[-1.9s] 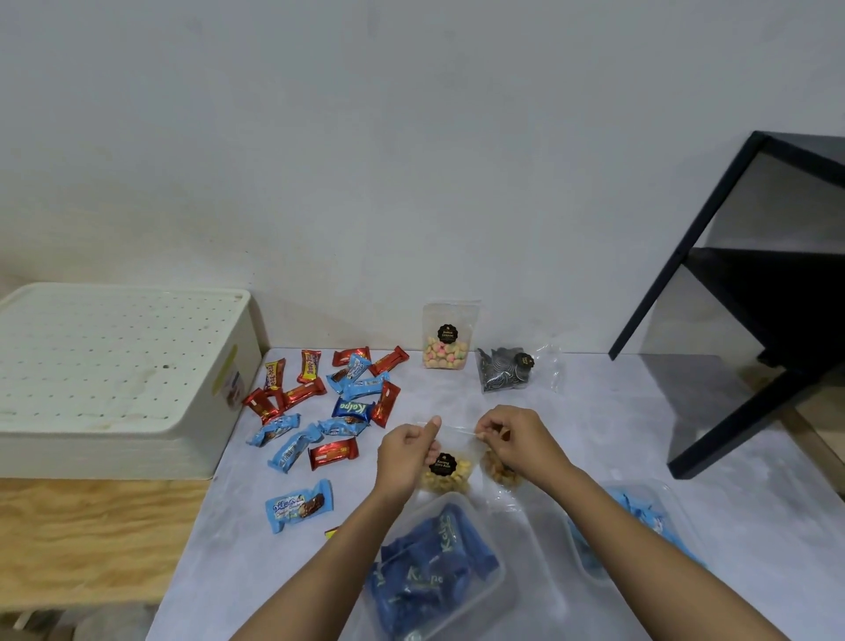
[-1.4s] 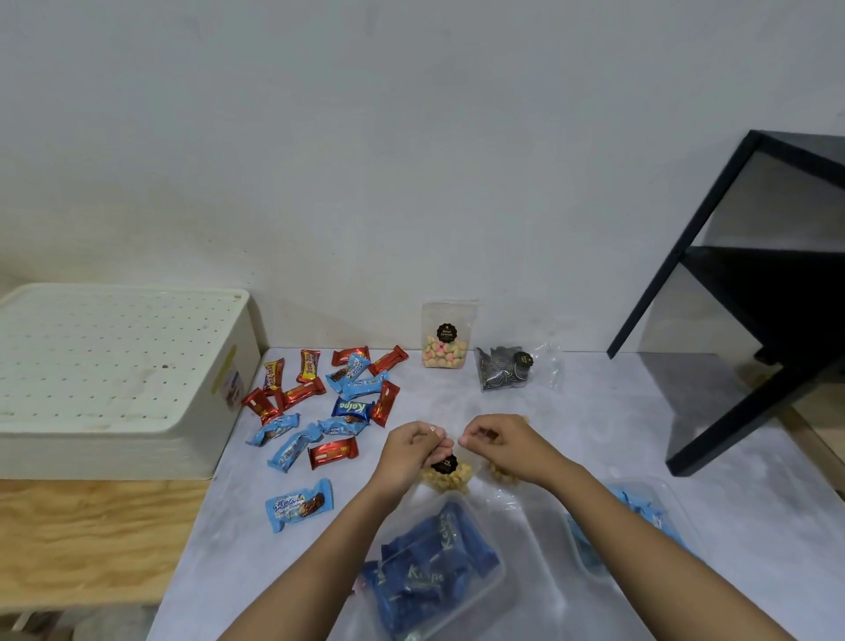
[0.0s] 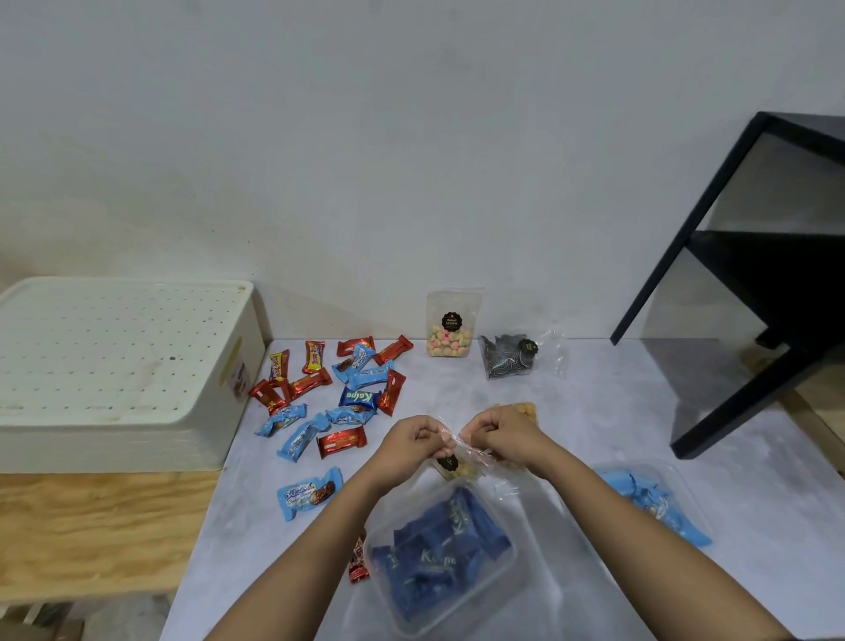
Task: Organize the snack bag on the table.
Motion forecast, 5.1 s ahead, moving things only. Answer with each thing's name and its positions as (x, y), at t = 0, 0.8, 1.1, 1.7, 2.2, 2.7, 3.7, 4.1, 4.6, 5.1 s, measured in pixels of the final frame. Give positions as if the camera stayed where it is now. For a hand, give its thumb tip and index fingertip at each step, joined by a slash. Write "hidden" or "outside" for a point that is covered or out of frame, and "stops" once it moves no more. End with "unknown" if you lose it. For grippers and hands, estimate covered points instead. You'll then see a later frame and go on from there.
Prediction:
clear bag of pale yellow snacks: (457, 467) (456, 424) (452, 400) (449, 353) stops
clear bag of orange snacks: (520, 415) (520, 415) (520, 415) (520, 415) (517, 431) (519, 430) (499, 425) (502, 412) (495, 420) (492, 422)
left hand: (443, 437)/(451, 438) (462, 423)/(432, 379) (452, 410)/(423, 360) (441, 362)/(420, 323) (501, 436)/(478, 405) (490, 453)/(481, 435) (474, 393)/(476, 393) (478, 386)/(479, 378) (471, 389)/(474, 391) (469, 391)/(472, 391)
right hand: (470, 439)/(462, 439) (474, 385)/(468, 378) (475, 355)/(461, 348) (479, 312)/(477, 305) (515, 435)/(503, 391) (518, 441)/(531, 406) (521, 403)/(519, 407) (534, 389)/(524, 394) (533, 400)/(531, 401) (536, 400)/(528, 404)

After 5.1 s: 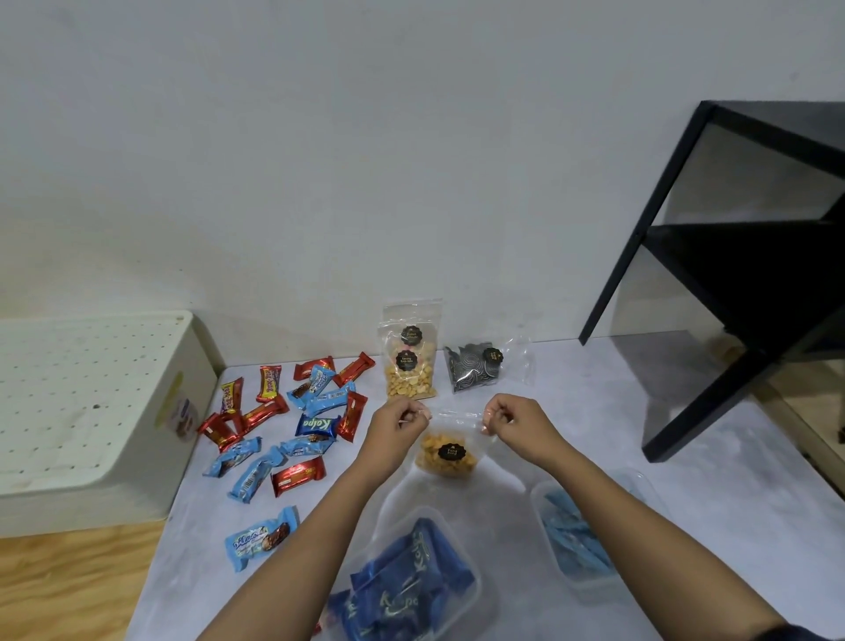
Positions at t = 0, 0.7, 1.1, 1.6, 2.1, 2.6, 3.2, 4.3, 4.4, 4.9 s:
clear bag of orange snacks: (448, 451) (441, 452) (439, 450) (435, 453) (436, 458) (436, 463) (435, 466) (420, 463) stops
left hand: (426, 416)/(429, 416) (420, 415)/(425, 415) (420, 415)/(424, 415) (417, 419)/(421, 418) (418, 425)/(424, 421) (419, 425)/(427, 423) (423, 424)/(426, 425) (411, 423)/(411, 423) (411, 424)/(412, 423) (411, 425)/(401, 435)
right hand: (496, 420)/(487, 425) (473, 425)/(470, 430) (464, 422)/(464, 427) (452, 422)/(450, 427) (441, 427)/(441, 431) (438, 426)/(441, 431) (432, 426)/(439, 431) (461, 430)/(457, 427) (458, 432)/(455, 430) (459, 437)/(453, 438)

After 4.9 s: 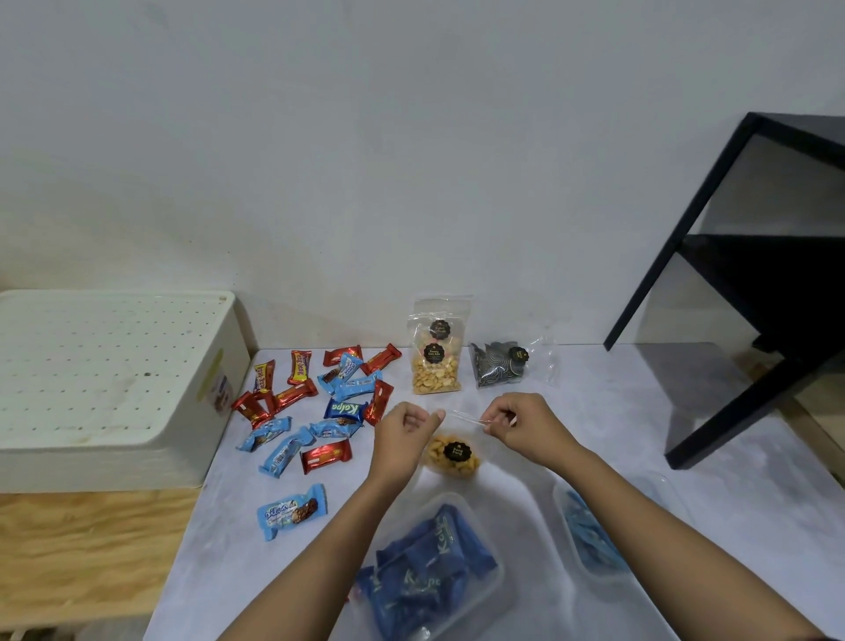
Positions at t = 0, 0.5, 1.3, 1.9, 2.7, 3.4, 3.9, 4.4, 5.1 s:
clear bag of orange snacks: (453, 451) (456, 463) (445, 466) (449, 463) (443, 402) (439, 378) (440, 380) stops
clear bag of dark snacks: (504, 362) (504, 362) (504, 362) (504, 362) (504, 362) (504, 362) (506, 362) (514, 363) (497, 441)
left hand: (442, 411)/(431, 420) (445, 432)/(452, 438) (424, 445)/(434, 445) (430, 436)/(440, 438) (443, 418)/(419, 371) (441, 387)/(411, 349) (439, 392)/(412, 357) (438, 394)/(418, 358) (497, 453)/(471, 403)
right hand: (487, 427)/(481, 427) (463, 446)/(467, 448) (446, 442)/(445, 453) (459, 431)/(456, 443) (466, 372)/(461, 361) (481, 338)/(477, 337) (523, 360)/(521, 379) (527, 358)/(540, 360) (515, 425)/(524, 416)

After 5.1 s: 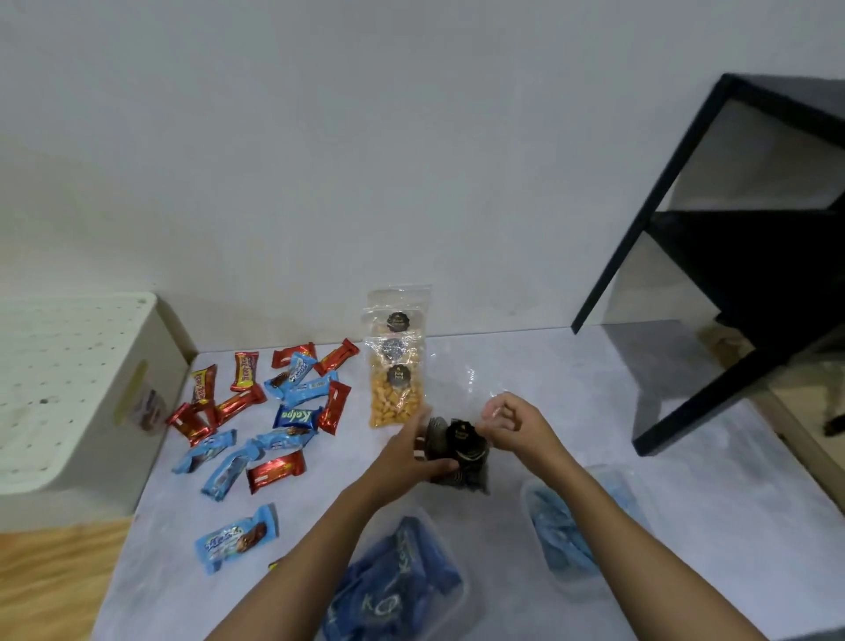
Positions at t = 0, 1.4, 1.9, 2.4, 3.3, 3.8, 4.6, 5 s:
clear bag of dark snacks: (461, 445) (425, 486) (428, 485) (426, 485) (428, 489) (426, 492) (424, 487) (416, 484)
left hand: (460, 462)/(433, 405) (387, 435)/(388, 438) (394, 434)/(396, 434) (399, 442)/(398, 436) (404, 441)/(413, 434) (404, 441)/(413, 439) (395, 443)/(399, 436) (391, 429)/(394, 416)
right hand: (478, 429)/(487, 420) (466, 440)/(473, 454) (460, 443)/(464, 452) (443, 442)/(450, 451) (421, 443)/(421, 446) (414, 443)/(419, 448) (447, 435)/(441, 431) (476, 429)/(452, 433)

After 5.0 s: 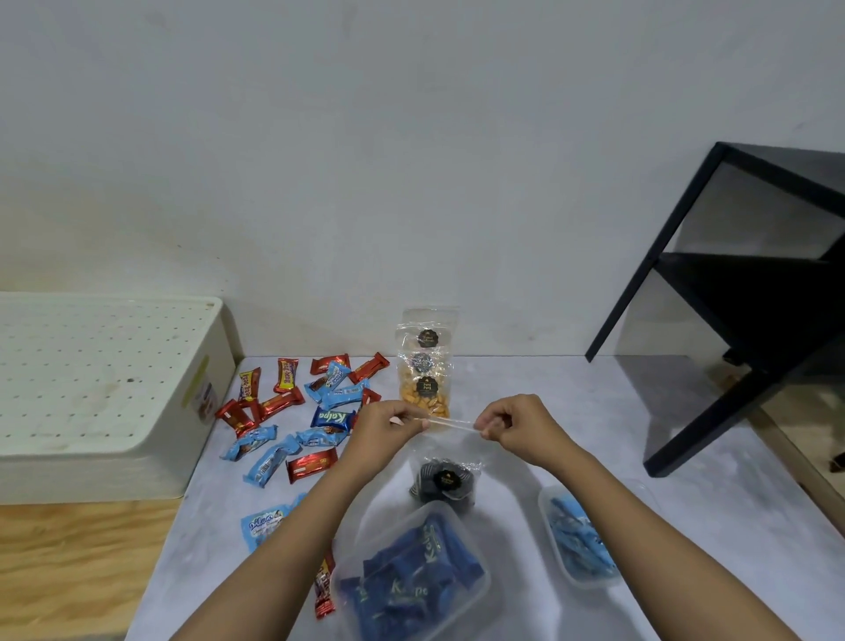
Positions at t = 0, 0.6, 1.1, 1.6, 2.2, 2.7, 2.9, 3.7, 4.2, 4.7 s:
clear bag of dark snacks: (445, 477) (450, 474) (444, 480) (438, 473) (442, 476) (454, 457) (472, 449) (490, 369) (492, 358) (488, 361)
left hand: (427, 423)/(430, 412) (443, 426)/(447, 436) (441, 441)/(448, 441) (434, 441)/(440, 439) (434, 446)/(440, 447) (458, 446)/(430, 407) (472, 450)/(449, 403) (490, 368)/(463, 331) (494, 367)/(464, 341) (202, 548)/(165, 486)
right hand: (502, 429)/(480, 432) (480, 438)/(467, 440) (451, 436)/(452, 442) (453, 431)/(448, 438) (447, 442)/(446, 447) (493, 407)/(481, 404) (508, 390)/(502, 379) (523, 309)/(523, 308) (516, 349)/(510, 339) (304, 508)/(314, 464)

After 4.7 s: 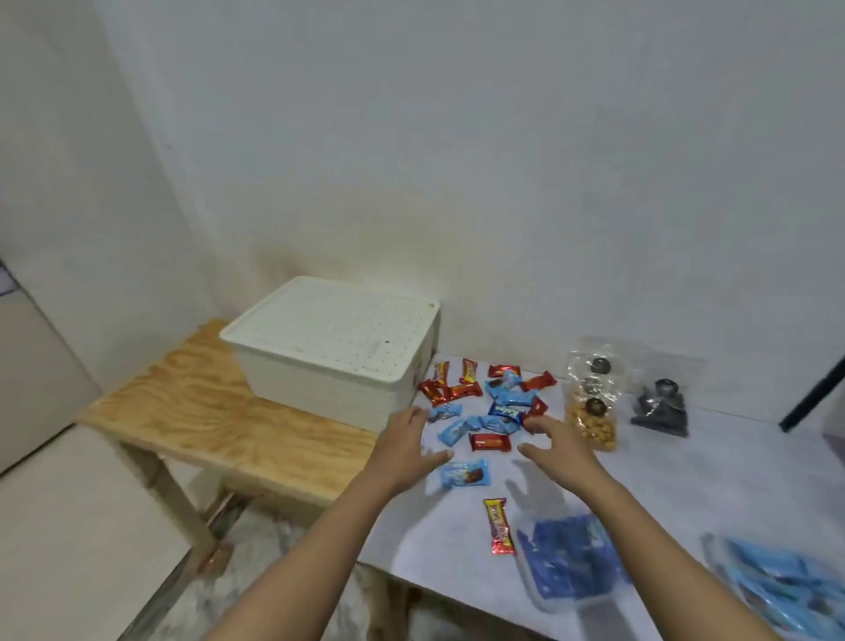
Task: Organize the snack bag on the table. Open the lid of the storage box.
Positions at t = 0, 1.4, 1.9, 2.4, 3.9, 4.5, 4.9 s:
white perforated storage box lid: (337, 324) (343, 329) (327, 306) (207, 294) (153, 369) (118, 354) (76, 357)
left hand: (446, 448)/(422, 405) (263, 332)/(246, 321) (227, 299)/(221, 288) (97, 323)/(85, 310) (74, 418)/(54, 407) (80, 378)/(72, 363) (176, 316)/(174, 294)
right hand: (514, 446)/(519, 421) (379, 367)/(389, 368) (388, 337)/(402, 332) (277, 309)/(294, 300) (208, 392)/(239, 377) (186, 379)/(204, 363) (237, 332)/(252, 314)

